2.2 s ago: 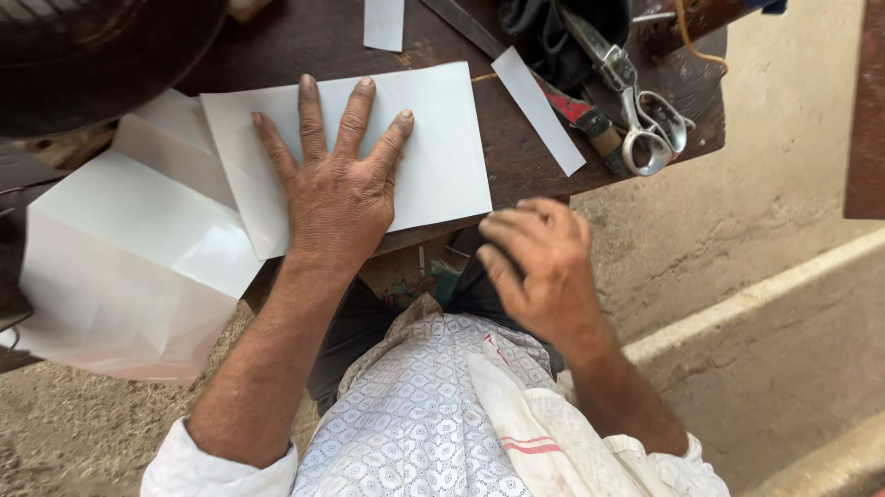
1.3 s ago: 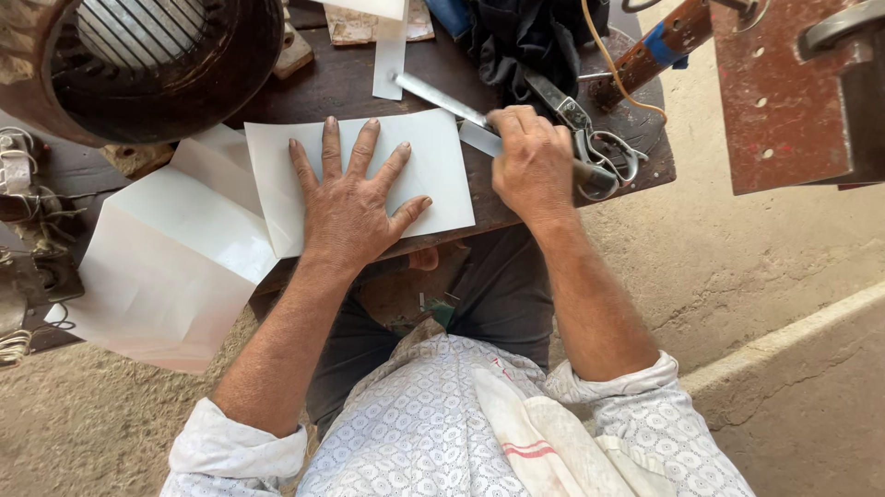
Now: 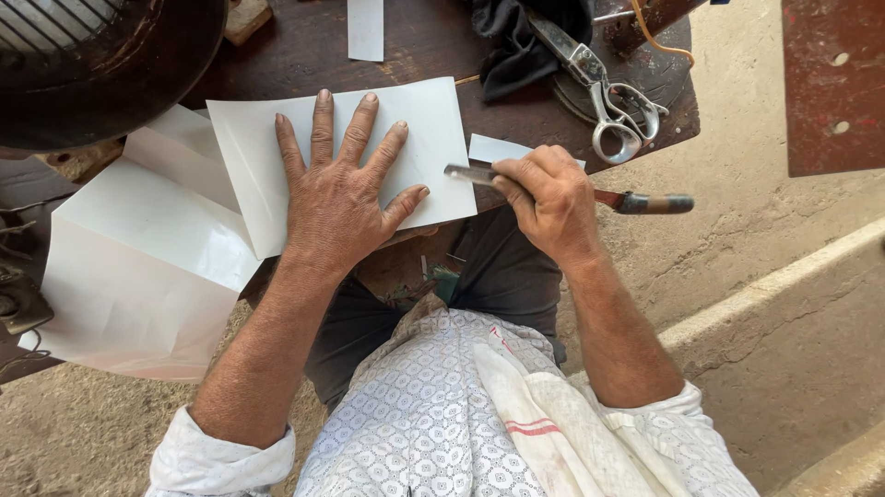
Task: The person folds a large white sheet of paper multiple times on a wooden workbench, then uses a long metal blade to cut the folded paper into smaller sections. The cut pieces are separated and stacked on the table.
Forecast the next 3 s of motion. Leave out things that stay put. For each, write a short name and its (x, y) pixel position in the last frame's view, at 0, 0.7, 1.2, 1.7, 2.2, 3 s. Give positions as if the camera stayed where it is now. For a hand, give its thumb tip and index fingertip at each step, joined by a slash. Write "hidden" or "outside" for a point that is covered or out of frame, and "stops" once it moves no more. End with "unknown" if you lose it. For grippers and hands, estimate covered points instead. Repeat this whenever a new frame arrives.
long metal blade with taped handle: (567, 191) (569, 120) (567, 120) (564, 172) (585, 180) (572, 194)
left hand: (428, 193)/(403, 131) (427, 193)/(402, 132) (427, 194)/(399, 134) (432, 194)/(401, 134) (436, 180)/(402, 122) (434, 165)/(403, 109)
right hand: (493, 180)/(502, 167) (473, 78)/(494, 82) (470, 71)/(473, 61) (484, 164)/(481, 152) (497, 148)/(494, 141) (501, 213)/(495, 206)

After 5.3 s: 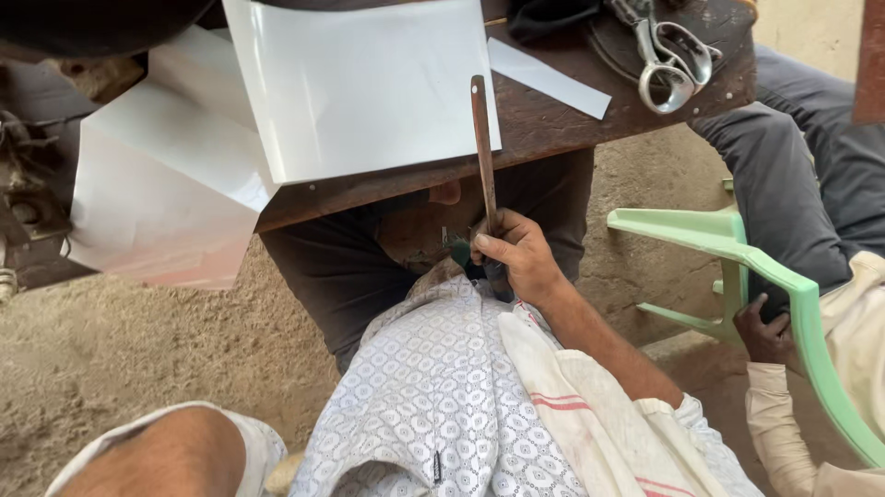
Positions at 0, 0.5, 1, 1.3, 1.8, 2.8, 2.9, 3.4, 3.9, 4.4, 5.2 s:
long metal blade with taped handle: (487, 179) (484, 180) (519, 143) (499, 131) (442, 180) (441, 176) (441, 177) (435, 179) (434, 179) (440, 176) (447, 176)
right hand: (478, 238)/(477, 237) (474, 263)/(472, 242) (483, 257)/(488, 229) (474, 250)/(479, 224) (445, 279)/(447, 248) (445, 275)/(450, 246) (444, 274)/(450, 245) (441, 276)/(447, 247) (441, 274)/(446, 246) (446, 269)/(450, 244) (451, 271)/(456, 248)

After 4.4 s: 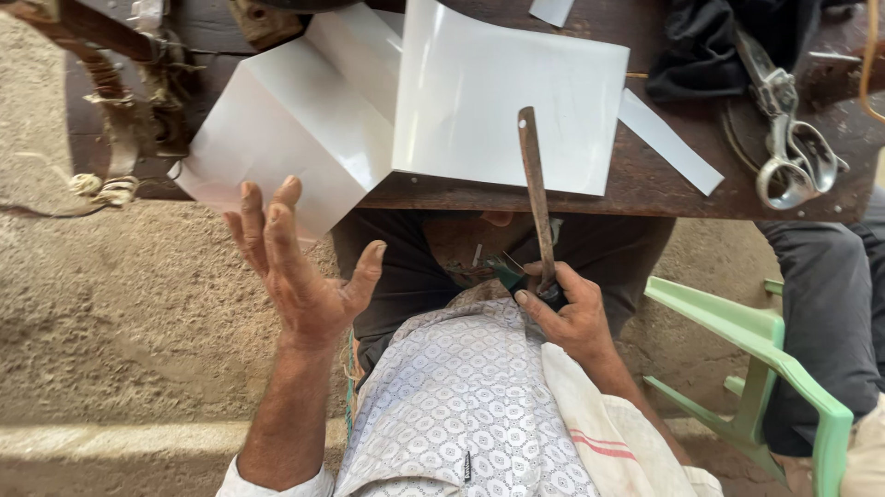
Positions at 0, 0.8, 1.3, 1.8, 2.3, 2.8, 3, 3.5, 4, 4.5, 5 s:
long metal blade with taped handle: (539, 207) (544, 209) (512, 218) (516, 209) (611, 177) (643, 128) (633, 121) (543, 127) (519, 137) (527, 137) (535, 142)
creased white paper sheet: (297, 121) (297, 121) (300, 111) (270, 165) (539, 111) (505, 120) (504, 117) (498, 118) (497, 116) (488, 115) (486, 115)
left hand: (380, 240)/(283, 206) (389, 225)/(345, 192) (330, 202)/(304, 194) (178, 212)/(154, 206) (479, 161)/(484, 163) (470, 189)/(467, 179) (489, 200)/(502, 151) (504, 227)/(498, 168) (504, 225)/(489, 159) stops
right hand: (517, 295)/(527, 273) (521, 299)/(530, 278) (513, 305)/(522, 276) (522, 298)/(537, 263) (562, 296)/(548, 271) (560, 256)/(574, 228) (562, 243)/(582, 205) (542, 240)/(585, 177) (529, 235)/(580, 163) (532, 231)/(581, 158) (535, 234)/(589, 163)

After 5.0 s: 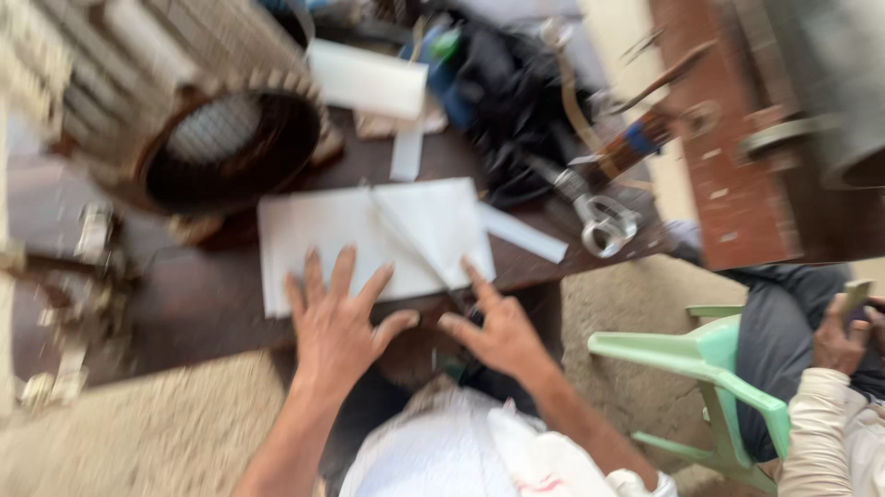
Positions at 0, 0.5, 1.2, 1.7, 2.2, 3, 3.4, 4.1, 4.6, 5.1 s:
long metal blade with taped handle: (422, 251) (414, 251) (404, 250) (404, 249) (412, 252) (547, 227) (551, 245) (498, 262) (482, 309) (494, 318)
creased white paper sheet: (380, 242) (376, 240) (373, 237) (369, 236) (382, 241) (446, 188) (472, 201) stops
smooth white paper sheet: (271, 258) (271, 258) (271, 258) (271, 258) (271, 258) (271, 258) (271, 258) (363, 286) (370, 304) (394, 261)
left hand: (414, 321)/(386, 273) (415, 325)/(390, 273) (403, 326)/(378, 273) (401, 327)/(376, 273) (399, 335)/(376, 279) (407, 163)/(409, 160) (420, 188)/(438, 146) (271, 298)/(281, 279) (312, 263)/(324, 271) (348, 206)/(337, 175)
right hand: (444, 320)/(468, 256) (441, 323)/(467, 256) (432, 323)/(459, 255) (430, 323)/(457, 255) (442, 331)/(462, 263) (513, 320)/(520, 307) (527, 331)/(534, 317) (541, 315)/(532, 304) (528, 329)/(542, 320) (527, 339)/(544, 330)

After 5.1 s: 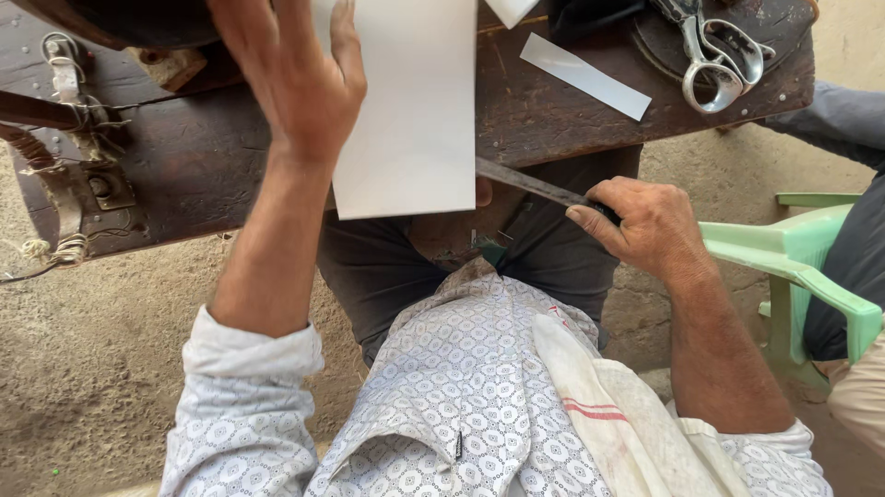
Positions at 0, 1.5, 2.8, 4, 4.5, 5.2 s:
long metal blade with taped handle: (532, 186) (518, 175) (521, 174) (538, 38) stops
smooth white paper sheet: (401, 104) (397, 108) (314, 90) (192, 132) (217, 122) (312, 124)
long white paper sheet: hidden hidden (427, 84) (394, 97) outside outside
left hand: (338, 20)/outside (440, 141)/(459, 117) (392, 163)/(387, 96) (338, 216)/(289, 150) (378, 200)/(310, 129) (414, 148)/(386, 110)
right hand: (570, 213)/(593, 204) (558, 195)/(585, 202) (574, 225)/(591, 217) (494, 191)/(482, 171) outside (544, 34)/outside

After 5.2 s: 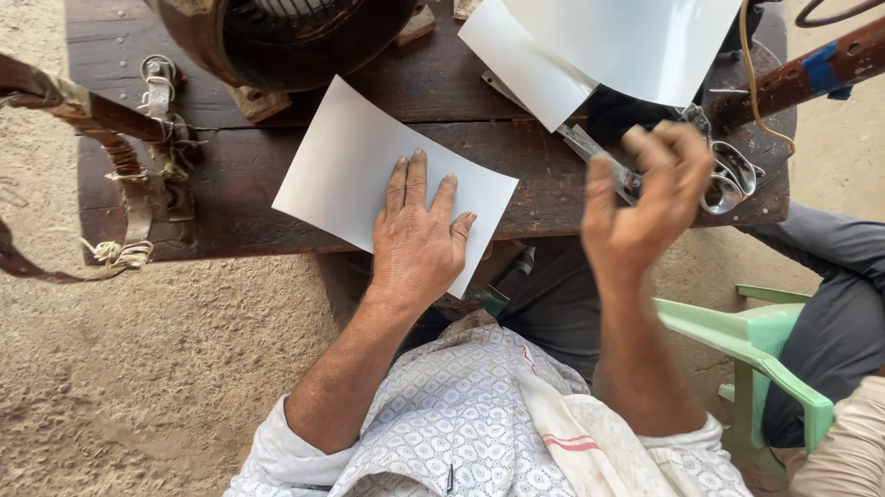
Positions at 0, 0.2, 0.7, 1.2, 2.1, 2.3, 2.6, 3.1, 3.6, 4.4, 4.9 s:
creased white paper sheet: (528, 62) (528, 62) (528, 62) (500, 90) (488, 131) (496, 118) (462, 154) (442, 184) (416, 181) (402, 180) (405, 177)
smooth white paper sheet: (394, 186) (420, 187) (416, 182) (325, 181) (389, 186) (433, 196) (461, 199) (503, 179) (489, 170) (479, 158) (480, 153)
left hand: (471, 217)/(449, 181) (487, 212)/(465, 176) (478, 223)/(461, 180) (410, 202)/(362, 160) (470, 202)/(461, 154) (447, 191)/(435, 148) (425, 185)/(350, 130) (419, 202)/(411, 167) (387, 210)/(387, 164) (465, 207)/(445, 151) (472, 204)/(449, 143)
right hand: (599, 154)/(629, 134) (530, 215)/(554, 178) (547, 147)/(577, 117) (531, 170)/(565, 131) (501, 219)/(506, 200) (502, 221)/(504, 196) (461, 258)/(452, 238) (524, 208)/(568, 154) (532, 164)/(542, 135) (526, 170)/(521, 150) (526, 158)/(528, 138)

